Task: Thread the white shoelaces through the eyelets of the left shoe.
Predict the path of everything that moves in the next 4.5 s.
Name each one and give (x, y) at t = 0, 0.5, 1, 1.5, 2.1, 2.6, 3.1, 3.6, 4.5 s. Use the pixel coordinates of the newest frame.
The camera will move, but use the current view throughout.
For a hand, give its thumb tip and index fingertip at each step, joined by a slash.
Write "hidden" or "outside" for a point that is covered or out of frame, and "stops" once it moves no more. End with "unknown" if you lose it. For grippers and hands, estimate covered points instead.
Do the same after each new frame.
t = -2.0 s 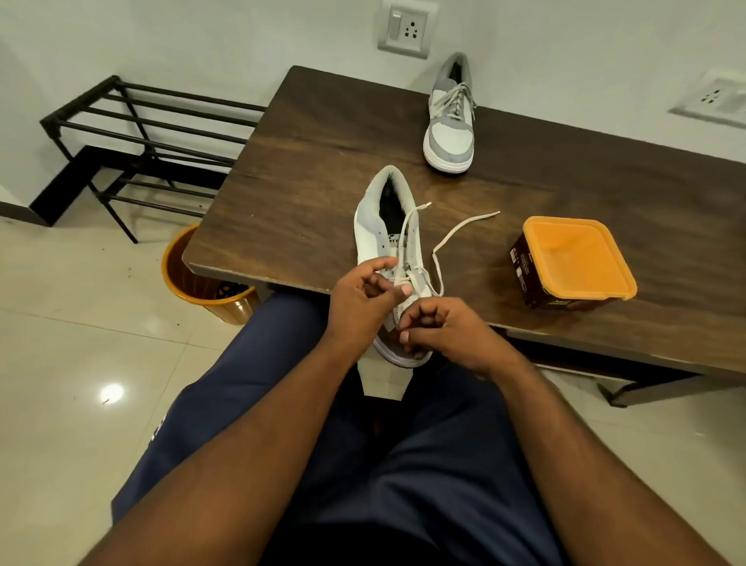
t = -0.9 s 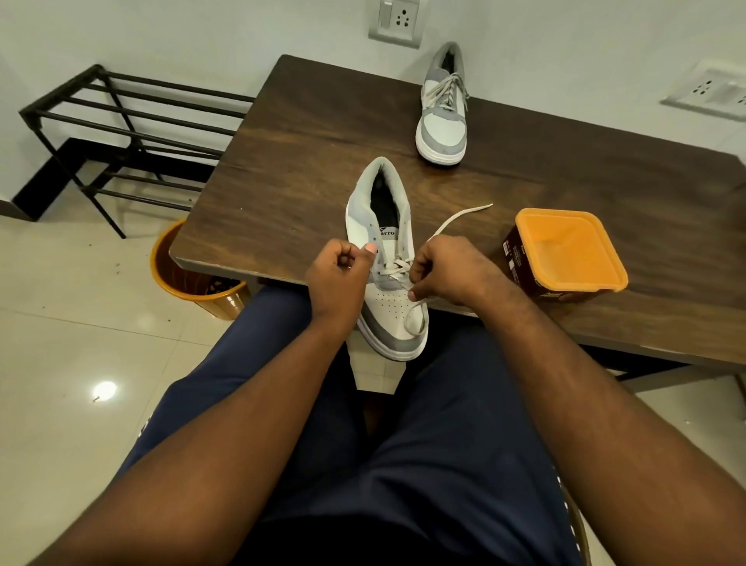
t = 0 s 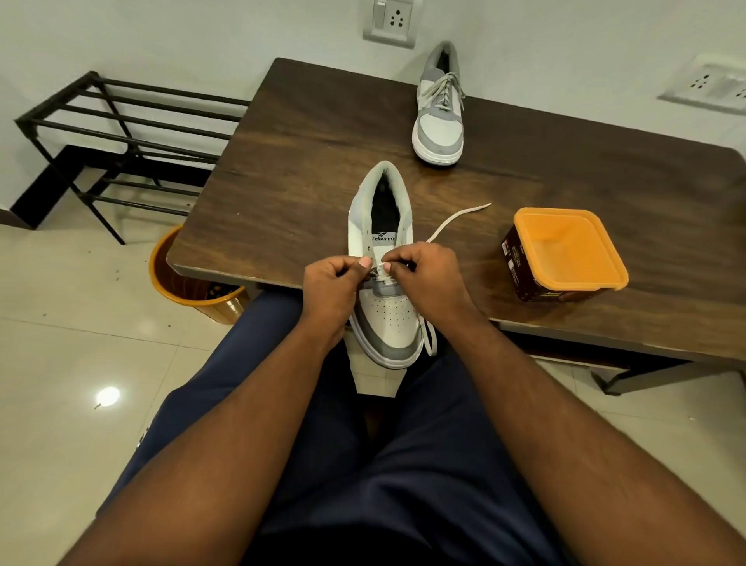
left hand: (367, 261)/(374, 268) (366, 260)/(373, 264) (364, 268)/(371, 265) (379, 280)/(370, 256) (384, 279)/(379, 264) (295, 263)/(299, 257) (380, 271)/(379, 269) (382, 272)/(382, 263) (343, 260)/(347, 264)
right hand: (386, 262)/(381, 261) (385, 258)/(380, 270) (384, 266)/(377, 268) (410, 266)/(397, 269) (397, 272)/(394, 273) (399, 264)/(390, 259) (397, 260)/(391, 251) (407, 266)/(400, 254) (430, 263)/(426, 271)

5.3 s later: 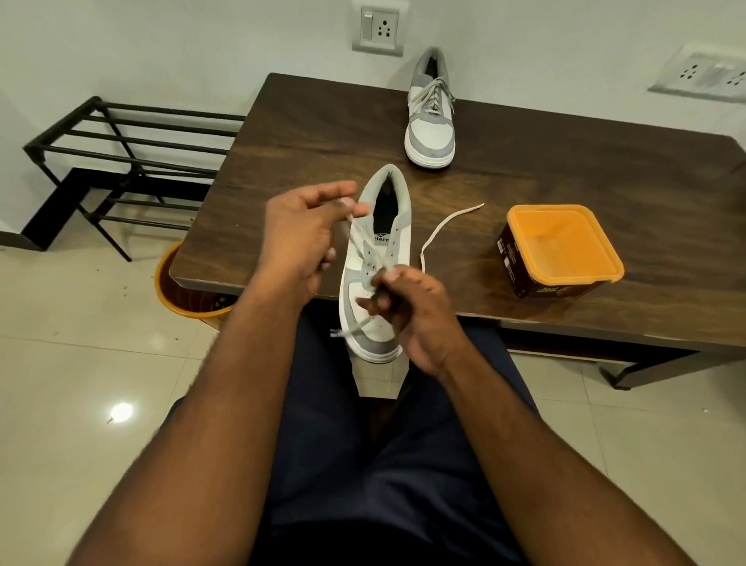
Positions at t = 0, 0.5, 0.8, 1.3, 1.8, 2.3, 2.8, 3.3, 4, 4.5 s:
white shoelace: (375, 259) (380, 265) (394, 263) (377, 261) (389, 265) (395, 260) (395, 260) (398, 259) (404, 253) (396, 266)
left hand: (344, 205)/(350, 194) (344, 256)/(351, 258) (388, 251)/(388, 230) (362, 243)/(363, 252) (382, 247)/(379, 258) (379, 242)/(382, 250) (385, 244)/(381, 251) (387, 250)/(385, 249) (388, 260)/(375, 249) (391, 263)/(379, 240)
right hand: (383, 273)/(371, 281) (404, 263)/(399, 275) (389, 259)/(395, 282) (381, 248)/(395, 260) (400, 259)/(396, 266) (400, 258)/(394, 262) (401, 259)/(392, 257) (402, 260)/(393, 261) (452, 226)/(448, 221) (397, 256)/(393, 260)

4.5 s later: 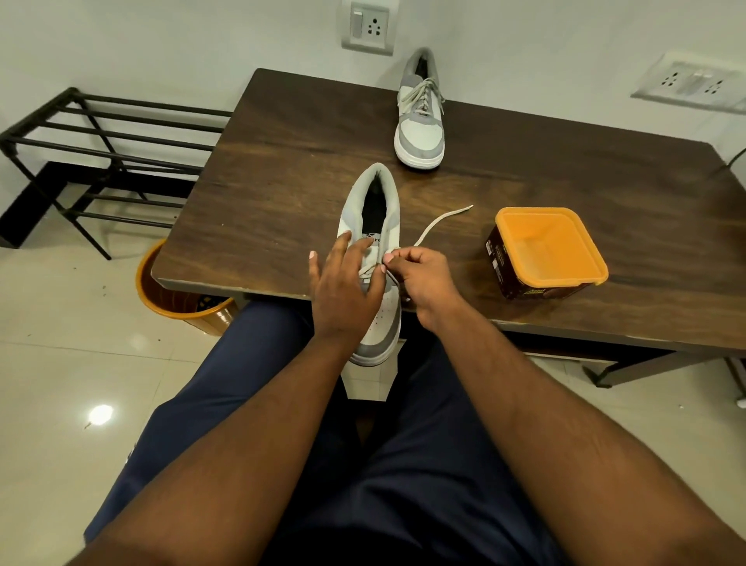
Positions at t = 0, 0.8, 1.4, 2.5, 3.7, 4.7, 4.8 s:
white shoelace: (386, 267) (390, 267) (392, 252) (387, 260) (381, 267) (372, 265) (373, 265)
left hand: (381, 264)/(369, 241) (381, 264)/(370, 243) (382, 266)/(372, 245) (355, 276)/(376, 276) (355, 272)/(358, 265) (343, 266)/(344, 252) (347, 265)/(346, 252)
right hand: (387, 257)/(383, 261) (387, 250)/(389, 265) (401, 205)/(402, 222) (369, 268)/(364, 277) (399, 263)/(392, 259) (380, 254)/(374, 255) (381, 248)/(375, 252)

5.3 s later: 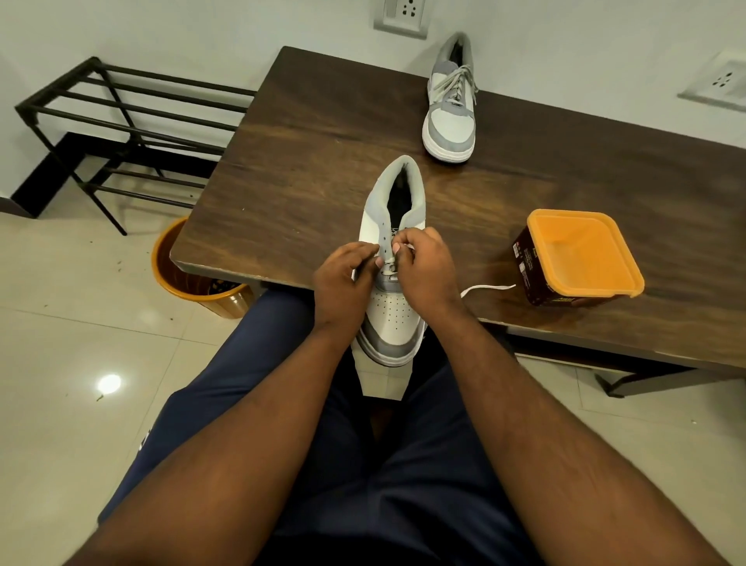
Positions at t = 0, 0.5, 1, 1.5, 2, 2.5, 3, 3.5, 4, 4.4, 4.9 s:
left hand: (374, 258)/(372, 245) (380, 256)/(379, 245) (380, 260)/(378, 246) (290, 254)/(291, 247) (375, 250)/(378, 243) (379, 253)/(383, 247) (378, 257)/(379, 247) (346, 251)/(349, 256) (390, 246)/(388, 231) (342, 204)/(339, 192) (320, 234)/(327, 222)
right hand: (401, 243)/(392, 248) (392, 251)/(387, 251) (391, 259)/(385, 252) (414, 254)/(408, 249) (409, 258)/(409, 253) (424, 251)/(424, 254) (428, 253)/(427, 257) (438, 251)/(435, 250) (426, 247)/(428, 240) (404, 270)/(396, 277) (428, 260)/(425, 259)

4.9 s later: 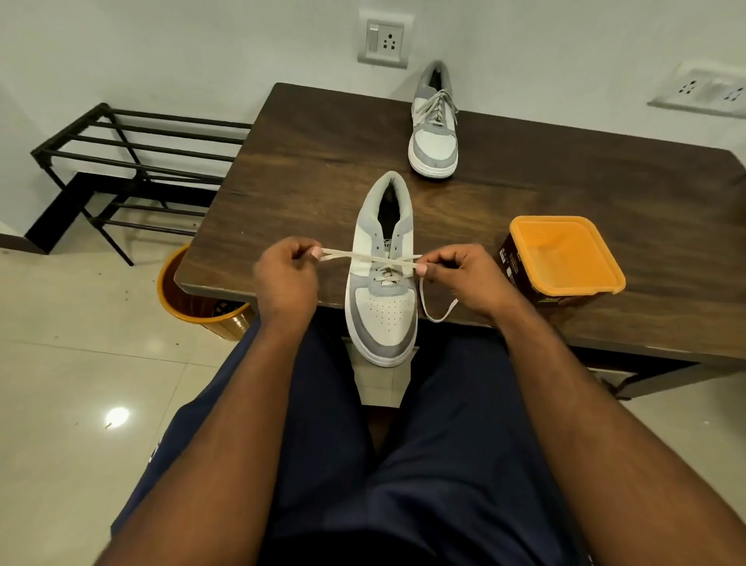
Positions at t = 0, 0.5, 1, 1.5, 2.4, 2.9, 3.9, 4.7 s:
white shoelace: (387, 264) (396, 270) (385, 269) (396, 264) (402, 256) (399, 261) (397, 272) (385, 269)
left hand: (313, 250)/(319, 238) (394, 260)/(393, 264) (375, 227)/(377, 230) (394, 244)/(396, 243) (394, 268)/(383, 244) (397, 268)/(385, 244) (368, 275)/(372, 271) (382, 254)/(384, 257)
right hand: (415, 268)/(412, 268) (394, 250)/(396, 249) (385, 242)/(398, 253) (406, 252)/(397, 260) (470, 203)/(461, 202) (415, 244)/(414, 238) (411, 286)/(413, 281) (389, 253)/(387, 264)

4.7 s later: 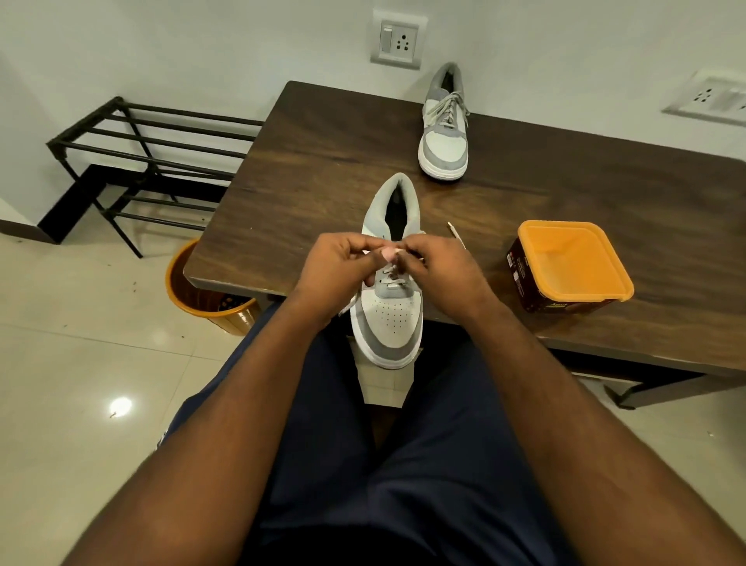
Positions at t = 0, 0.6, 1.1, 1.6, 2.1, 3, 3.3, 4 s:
white shoelace: (393, 268) (397, 261) (394, 263) (404, 258) (391, 260) (385, 257) (392, 268) (395, 265)
left hand: (390, 253)/(392, 257) (365, 250)/(361, 247) (389, 245)/(376, 222) (385, 212)/(370, 225) (376, 247)/(377, 259) (379, 256)/(385, 250) (357, 247)/(366, 243) (363, 252)/(369, 254)
right hand: (397, 252)/(395, 264) (433, 283)/(432, 231) (400, 262)/(394, 241) (425, 244)/(418, 237) (396, 245)/(389, 245) (391, 249)/(384, 251) (389, 250)/(382, 249) (414, 252)/(414, 256)

